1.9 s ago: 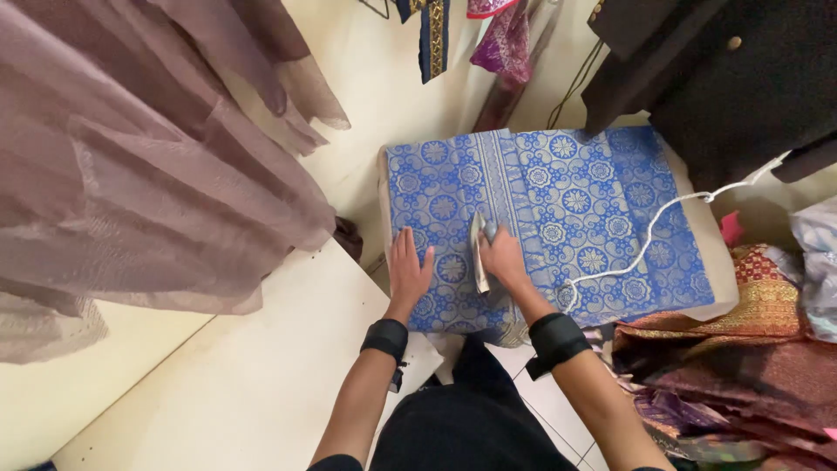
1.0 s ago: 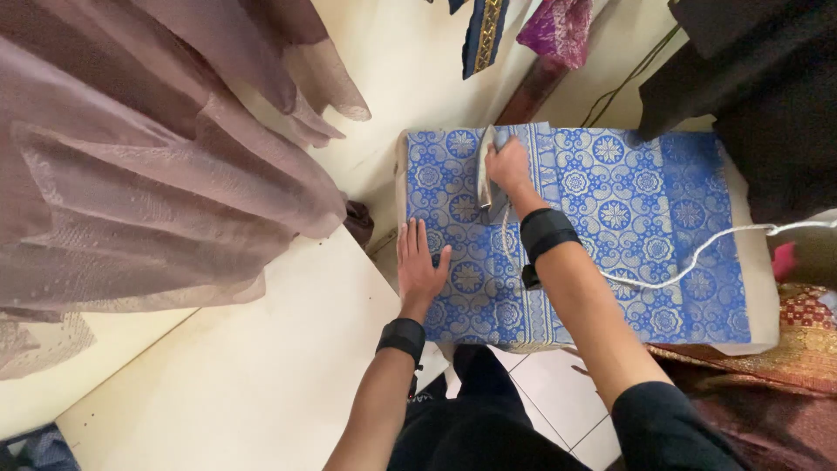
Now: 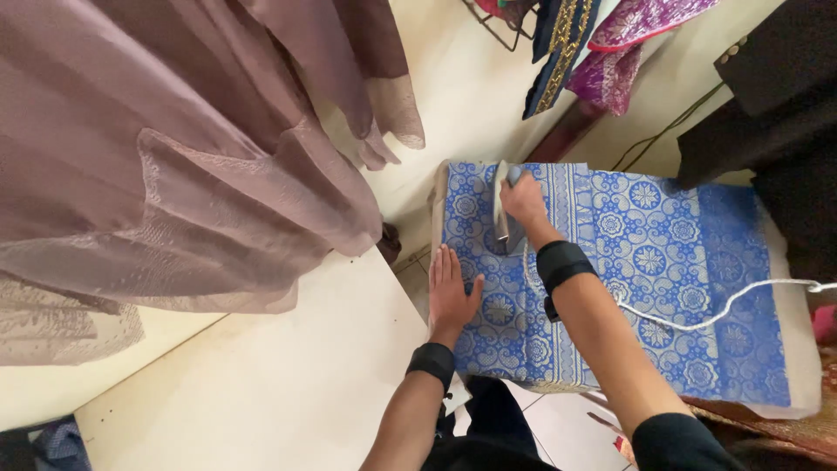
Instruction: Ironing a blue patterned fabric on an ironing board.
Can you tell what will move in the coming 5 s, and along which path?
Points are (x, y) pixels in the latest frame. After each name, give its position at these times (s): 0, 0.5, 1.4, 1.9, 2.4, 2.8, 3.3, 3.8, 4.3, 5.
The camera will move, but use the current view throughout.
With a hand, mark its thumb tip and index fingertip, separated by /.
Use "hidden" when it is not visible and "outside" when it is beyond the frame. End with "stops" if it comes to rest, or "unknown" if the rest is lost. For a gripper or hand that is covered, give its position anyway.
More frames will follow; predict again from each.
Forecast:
grey-blue electric iron: (505, 208) (487, 217) (462, 206) (459, 203) (493, 246) (509, 287) (458, 287) (469, 303) (600, 335) (827, 324)
left hand: (480, 275)/(449, 248) (481, 277)/(450, 250) (477, 272)/(447, 246) (469, 271)/(439, 247) (471, 277)/(442, 250) (465, 286)/(438, 259) (453, 320)/(431, 281) (467, 318)/(456, 291) (506, 326)/(490, 292) (631, 317)/(611, 278)
right hand: (502, 179)/(520, 178) (483, 190)/(500, 187) (461, 179)/(475, 178) (456, 173)/(471, 174) (488, 223)/(503, 221) (508, 268)/(523, 269) (459, 259)/(475, 256) (471, 283)/(490, 276) (618, 322)/(638, 325) outside

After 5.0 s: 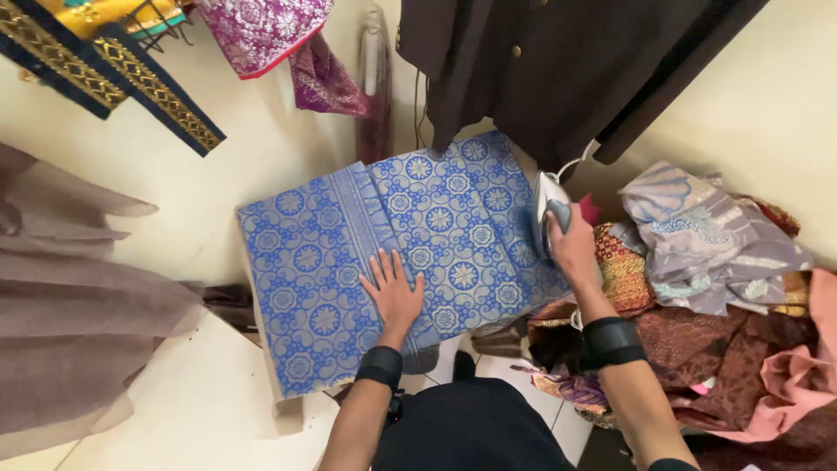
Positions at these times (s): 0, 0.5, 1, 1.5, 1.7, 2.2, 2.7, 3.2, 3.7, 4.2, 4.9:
grey-blue electric iron: (551, 213) (573, 183) (578, 202) (571, 205) (579, 204) stops
left hand: (420, 276)/(391, 252) (411, 261)/(390, 241) (417, 272)/(394, 251) (418, 284)/(392, 262) (417, 287)/(391, 266) (363, 306)/(333, 293) (317, 331)/(282, 328) (276, 343)/(257, 334) (268, 347)/(255, 338) (285, 330)/(266, 316) (276, 230)/(260, 217)
right hand: (549, 214)/(563, 206) (576, 193)/(591, 185) (575, 211)/(582, 209) (574, 209)/(577, 209) (582, 207)/(584, 209) (548, 251)/(580, 222) (526, 255)/(549, 233) (526, 248)/(545, 239) (513, 257)/(520, 246) (518, 250)/(537, 234) (482, 176)/(499, 163)

